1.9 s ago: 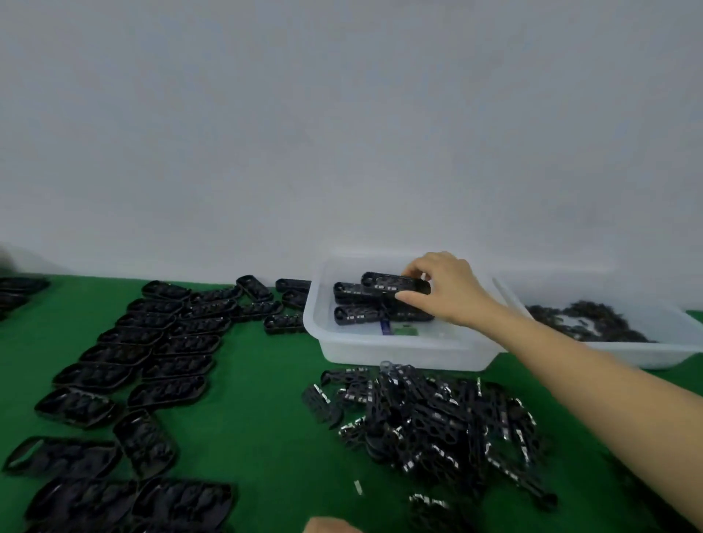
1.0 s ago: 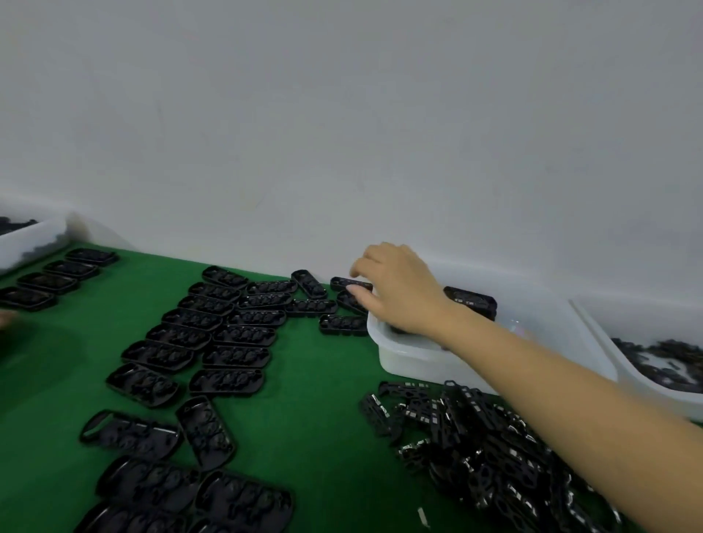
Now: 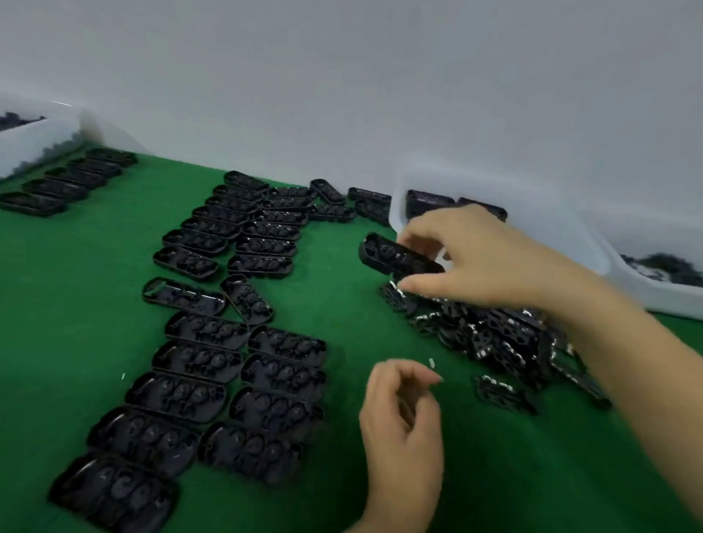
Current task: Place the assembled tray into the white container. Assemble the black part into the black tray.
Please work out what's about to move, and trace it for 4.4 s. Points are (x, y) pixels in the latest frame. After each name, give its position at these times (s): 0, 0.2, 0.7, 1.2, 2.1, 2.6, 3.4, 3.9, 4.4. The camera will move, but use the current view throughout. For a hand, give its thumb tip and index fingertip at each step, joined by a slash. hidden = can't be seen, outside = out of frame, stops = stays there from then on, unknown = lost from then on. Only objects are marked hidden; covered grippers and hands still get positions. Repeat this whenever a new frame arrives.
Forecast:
black plastic tray: (400, 259) (544, 437) (534, 530) (534, 530) outside outside (553, 532) (527, 524) (526, 524)
black part with metal contacts: (504, 393) (504, 393) (508, 397) (522, 404) (534, 514) (552, 516) (549, 520) (535, 530) (537, 531)
left hand: (426, 392)/(441, 388) (407, 380)/(416, 368) (453, 415)/(483, 424) (473, 435)/(497, 443) (544, 525)/(562, 495) outside/(580, 514) outside/(582, 515) outside/(510, 524) outside
right hand: (393, 281)/(400, 259) (534, 472)/(510, 412) (522, 413)/(525, 385) (546, 424)/(541, 417) outside/(571, 522) outside outside outside outside/(565, 524)

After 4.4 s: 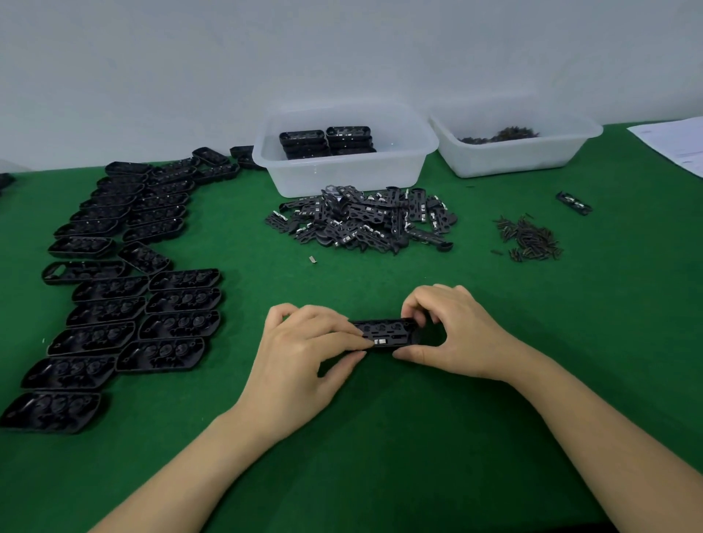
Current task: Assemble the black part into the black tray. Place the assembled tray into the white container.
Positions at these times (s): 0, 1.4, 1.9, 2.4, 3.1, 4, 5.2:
black plastic tray: (379, 334) (372, 319) (371, 319) (373, 318) (374, 318) (371, 248) (352, 148)
black part with metal contacts: (381, 333) (375, 317) (370, 318) (373, 317) (373, 317) (370, 247) hidden
small dark pin: hidden (448, 246) (386, 316) hidden hidden hidden hidden
left hand: (363, 351)/(369, 341) (362, 341)/(369, 331) (357, 341)/(368, 331) (358, 339)/(367, 328) (355, 338)/(368, 326) (318, 293)/(327, 275) unknown
right hand: (389, 353)/(403, 323) (449, 249)/(450, 252) (383, 316)/(387, 317) (384, 319)/(393, 295) (377, 317)/(389, 305) (378, 268)/(379, 229) unknown

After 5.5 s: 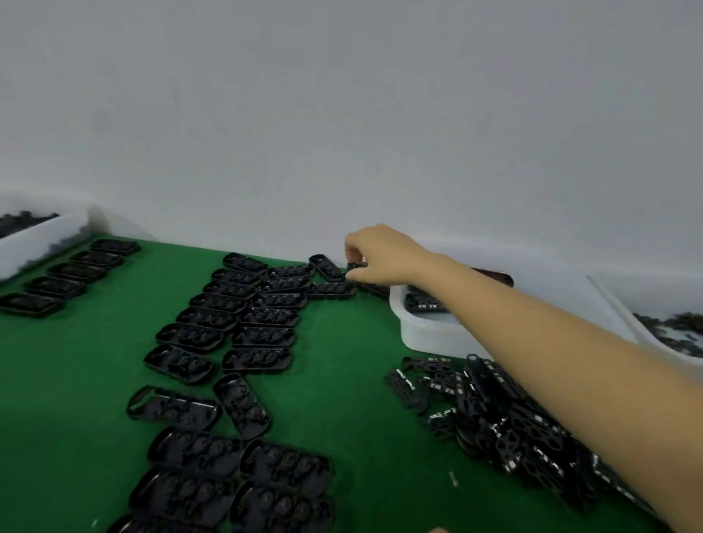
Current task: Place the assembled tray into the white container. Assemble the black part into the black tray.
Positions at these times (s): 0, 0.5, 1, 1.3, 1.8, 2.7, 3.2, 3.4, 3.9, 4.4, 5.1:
black plastic tray: (331, 290) (382, 347) (488, 465) outside outside outside outside outside outside outside outside
black plastic tray: (286, 285) (286, 285) (373, 395) outside outside (339, 366) stops
black part with metal contacts: (404, 388) (404, 388) (404, 388) (404, 388) (404, 388) (409, 387) (405, 434) (394, 431) outside outside outside

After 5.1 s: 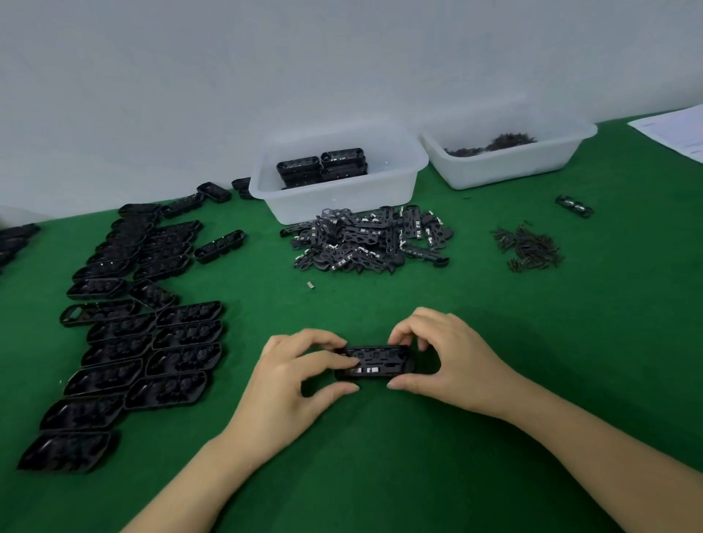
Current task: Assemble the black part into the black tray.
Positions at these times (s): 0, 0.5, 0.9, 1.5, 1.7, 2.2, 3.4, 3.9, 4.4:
black plastic tray: (371, 362) (371, 361) (370, 360) (373, 360) (373, 360) (373, 360) (385, 358) (382, 361) (374, 362)
small dark pin: hidden hidden (529, 269) (425, 281) (370, 316) (372, 313) (394, 355) hidden hidden
left hand: (362, 388)/(357, 363) (359, 382)/(368, 369) (360, 383)/(368, 366) (391, 323)/(377, 298) (390, 326)/(377, 298) (372, 325)/(368, 311) (393, 360)/(393, 356) (400, 364)/(400, 351) (388, 382)/(380, 334)
right hand: (381, 385)/(385, 348) (467, 275)/(468, 272) (533, 269)/(533, 266) (424, 280)/(421, 288) (367, 316)/(361, 321) (371, 315)/(365, 321) (390, 374)/(392, 334) (390, 374)/(394, 338) (391, 376)/(394, 341)

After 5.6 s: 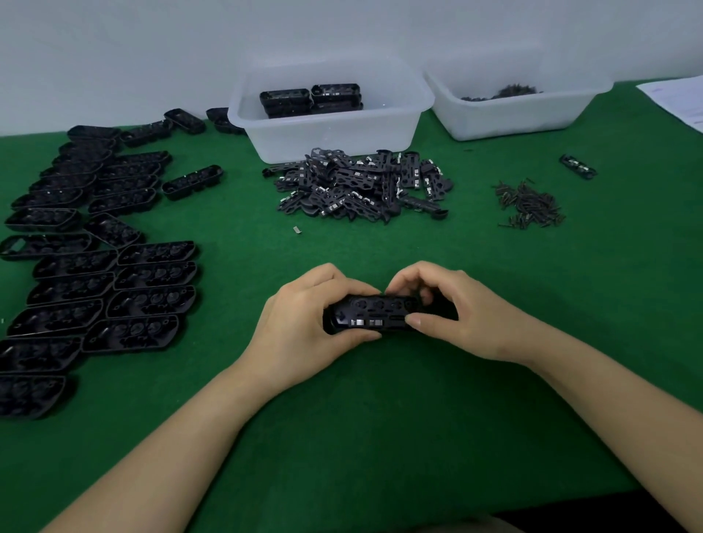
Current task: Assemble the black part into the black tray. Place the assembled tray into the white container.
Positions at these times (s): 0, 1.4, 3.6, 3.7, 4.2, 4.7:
black plastic tray: (371, 313) hidden (288, 113) stops
black plastic tray: (192, 181) (192, 181) hidden (303, 231) (363, 312) (358, 311)

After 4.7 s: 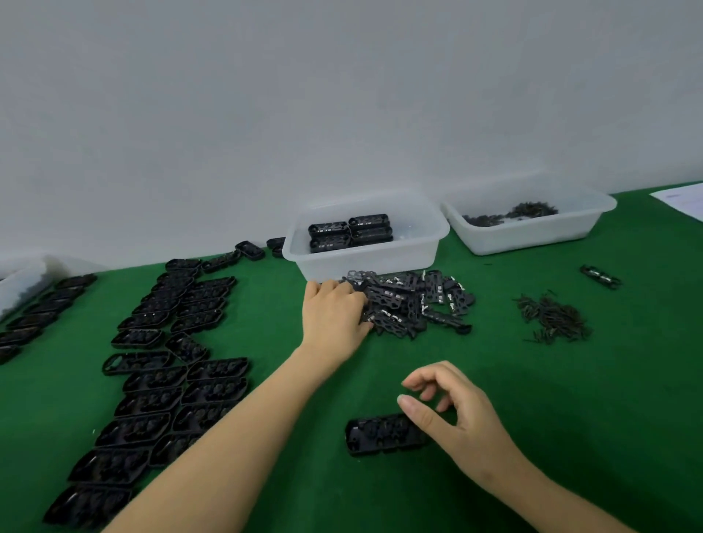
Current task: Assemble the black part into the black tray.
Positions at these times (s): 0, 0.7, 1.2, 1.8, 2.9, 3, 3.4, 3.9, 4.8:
black plastic tray: (388, 433) (388, 433) (388, 433) (406, 430) (393, 430) (393, 430) (390, 428) stops
black part with metal contacts: (368, 311) (359, 335) (387, 391) (397, 420) (389, 428) stops
left hand: (372, 315)/(361, 301) (357, 349)/(362, 319) (382, 401)/(387, 373) (394, 420)/(406, 400) (371, 448)/(377, 430) (372, 450)/(380, 431) (362, 447)/(376, 429) (362, 451)/(377, 431) (375, 451)/(385, 435)
right hand: (399, 397)/(402, 388) (413, 382)/(410, 386) (409, 394)/(409, 382) (392, 461)/(409, 424) (395, 455)/(406, 425) (395, 456)/(406, 426) (394, 453)/(404, 422) (395, 452)/(405, 424) (532, 341)/(534, 336)

